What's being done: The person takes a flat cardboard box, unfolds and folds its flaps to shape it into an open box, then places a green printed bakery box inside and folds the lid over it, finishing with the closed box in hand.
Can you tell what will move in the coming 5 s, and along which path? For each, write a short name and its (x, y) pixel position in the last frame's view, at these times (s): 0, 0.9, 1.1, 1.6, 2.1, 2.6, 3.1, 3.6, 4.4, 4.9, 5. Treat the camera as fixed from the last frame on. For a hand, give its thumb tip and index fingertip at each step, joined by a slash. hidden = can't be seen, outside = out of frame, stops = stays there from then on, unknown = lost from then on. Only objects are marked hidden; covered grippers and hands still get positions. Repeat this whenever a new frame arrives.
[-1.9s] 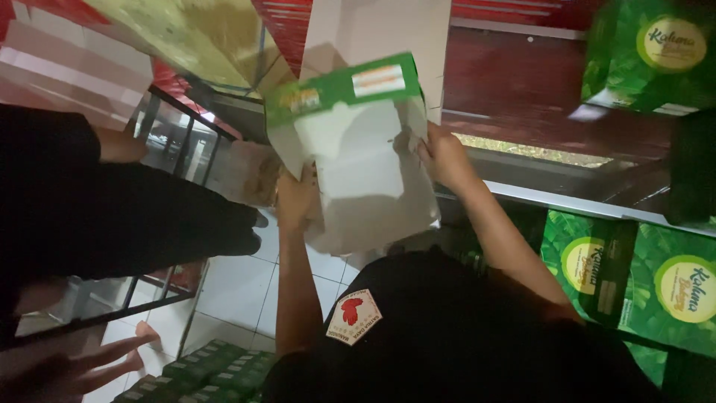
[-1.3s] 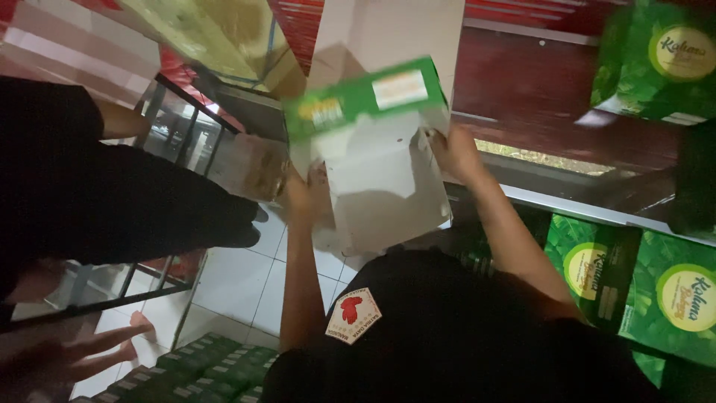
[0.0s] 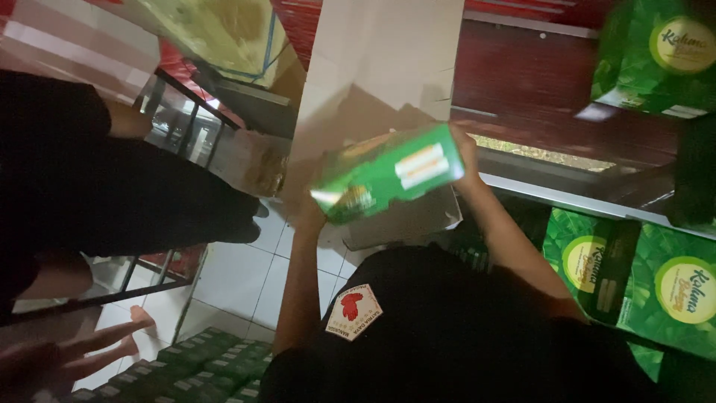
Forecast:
green printed bakery box: (388, 182) (388, 192) (389, 191) (393, 190) (449, 114) (659, 35) outside outside (690, 50) stops
green printed bakery box: (378, 78) (378, 78) (378, 78) (378, 78) (378, 78) (378, 78) (378, 78) (378, 78) (381, 91) stops
left hand: (320, 180)/(319, 166) (339, 207)/(331, 204) (342, 204)/(334, 204) (359, 208)/(346, 207) (406, 143)/(376, 127) (585, 34)/(563, 36) (677, 23)/(639, 39) (673, 28)/(623, 50) (437, 100)/(432, 65) (410, 52)/(409, 48) (399, 39)/(404, 35)
right hand: (444, 132)/(434, 128) (439, 204)/(450, 187) (438, 211)/(461, 194) (430, 205)/(446, 185) (499, 162)/(518, 132) (708, 104)/(686, 87) (509, 133)/(519, 124) (497, 131)/(502, 126) (441, 141)/(439, 140) (453, 162)/(452, 153) (458, 161)/(451, 164)

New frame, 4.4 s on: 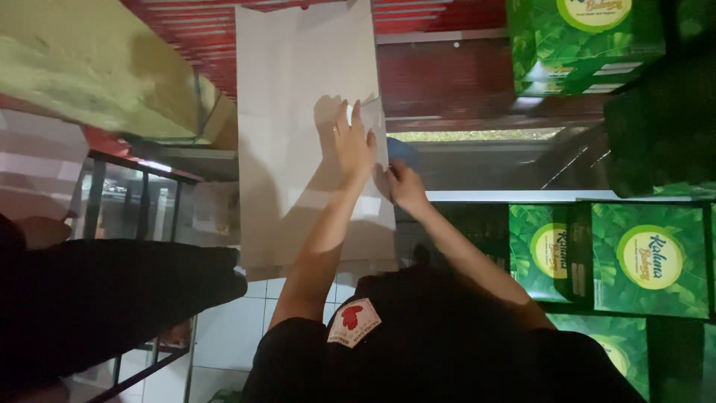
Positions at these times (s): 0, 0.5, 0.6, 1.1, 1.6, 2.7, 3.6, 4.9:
green printed bakery box: (313, 137) (309, 140) (310, 146) (323, 150) stops
left hand: (370, 132)/(355, 101) (325, 102)/(325, 96) (308, 97)/(313, 91) (401, 201)/(385, 165) (369, 246)/(376, 229) (384, 228)/(378, 235) (392, 223)/(384, 234) (391, 230)/(393, 225)
right hand: (384, 171)/(384, 168) (401, 189)/(397, 180) (405, 187)/(399, 193) (393, 198)/(392, 189) (392, 211)/(391, 208) (391, 227)/(401, 227) (396, 225)/(406, 224) (382, 234)/(394, 228)

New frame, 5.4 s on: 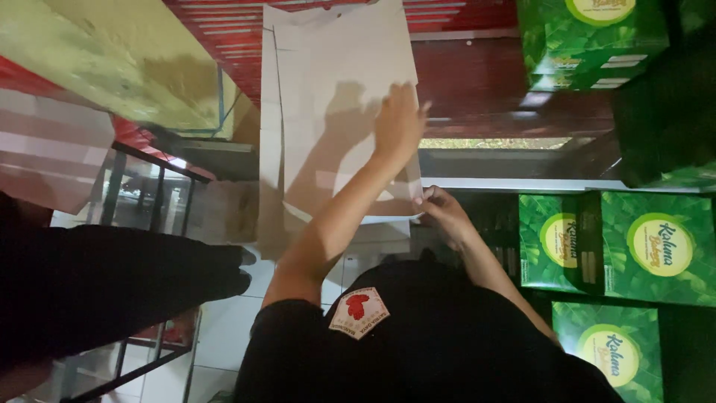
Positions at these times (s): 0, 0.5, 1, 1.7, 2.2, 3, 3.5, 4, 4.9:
green printed bakery box: (345, 118) (349, 132) (346, 148) (344, 168) (335, 175) (336, 173) (337, 197) (343, 199) (330, 180)
left hand: (426, 105)/(408, 91) (387, 117)/(383, 108) (377, 152)/(374, 147) (367, 154)/(362, 148) (401, 183)/(401, 176) (416, 179)/(416, 158) (408, 164)/(409, 161) (417, 167)/(416, 158) (382, 153)/(353, 117)
right hand: (415, 202)/(420, 202) (416, 194)/(419, 181) (418, 177)/(421, 171) (426, 169)/(427, 172) (415, 166)/(422, 172) (420, 169)/(421, 165) (413, 174)/(421, 155) (427, 163)/(431, 151) (422, 152)/(413, 133)

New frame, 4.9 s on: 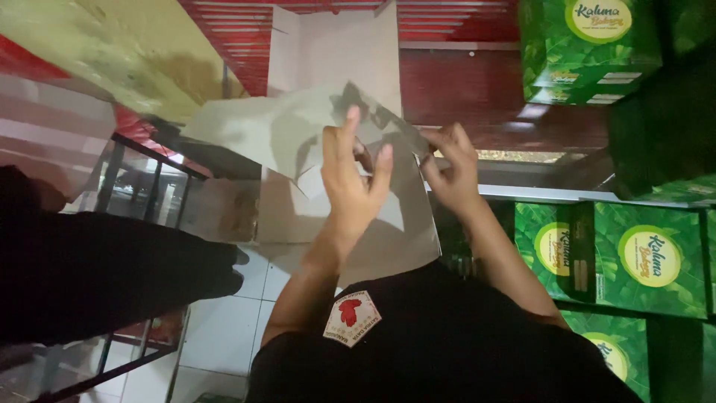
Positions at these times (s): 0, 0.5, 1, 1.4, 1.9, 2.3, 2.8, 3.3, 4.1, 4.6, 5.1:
green printed bakery box: (336, 174) (333, 178) (324, 175) (325, 183) (327, 189) (327, 178) (332, 177) (365, 174) (403, 172) (413, 169) (415, 168)
left hand: (389, 148)/(364, 111) (344, 154)/(338, 135) (376, 166)/(378, 161) (388, 166)/(387, 162) (385, 168)/(379, 155) (384, 167)/(381, 146) (340, 130)/(295, 124) (288, 155)/(275, 142) (333, 178)/(332, 174) (350, 176)/(349, 172) (353, 177)/(348, 178)
right hand: (425, 153)/(418, 133) (403, 140)/(401, 135) (389, 139)/(388, 140) (399, 149)/(407, 148) (400, 169)/(407, 161) (387, 185)/(400, 167) (397, 175)/(416, 153) (468, 105)/(472, 114) (363, 190)/(358, 172) (378, 190)/(380, 160) (377, 184)/(381, 165)

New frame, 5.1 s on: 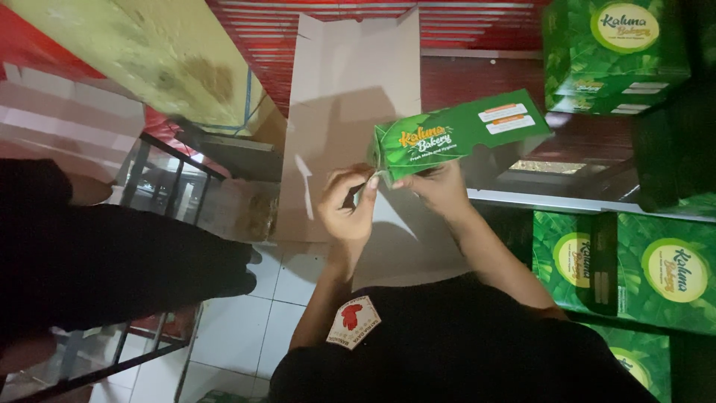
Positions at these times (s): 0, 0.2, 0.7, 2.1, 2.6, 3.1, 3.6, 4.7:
green printed bakery box: (436, 170) (436, 170) (437, 171) (449, 189) (446, 189) (447, 186) (443, 185) (431, 183)
left hand: (376, 176)/(371, 177) (380, 178)/(377, 176) (387, 183)/(389, 166) (370, 180)/(353, 166) (368, 182)/(351, 168) (367, 180)/(356, 175) (359, 179)/(357, 179) (369, 196)/(365, 184)
right hand: (397, 185)/(402, 166) (400, 183)/(406, 169) (389, 167)/(395, 146) (369, 194)/(378, 182) (365, 194)/(375, 179) (369, 197)/(376, 197) (368, 200)/(374, 200) (361, 198)/(362, 186)

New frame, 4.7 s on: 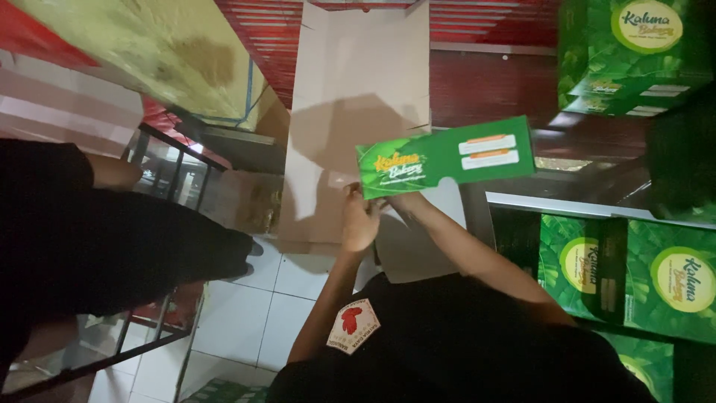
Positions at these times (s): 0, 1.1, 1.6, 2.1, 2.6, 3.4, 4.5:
green printed bakery box: (439, 188) (399, 137) (391, 143) (400, 132) (425, 158) (390, 172) (407, 200)
left hand: (374, 199)/(369, 186) (370, 222)/(357, 219) (374, 227)/(362, 215) (376, 225)/(367, 224) (374, 235)/(368, 244) (375, 243)/(360, 227) (334, 180)/(335, 168)
right hand: (366, 203)/(366, 189) (396, 234)/(392, 231) (397, 238)/(386, 230) (395, 235)/(390, 232) (371, 247)/(373, 244) (398, 240)/(401, 231) (481, 179)/(482, 143)

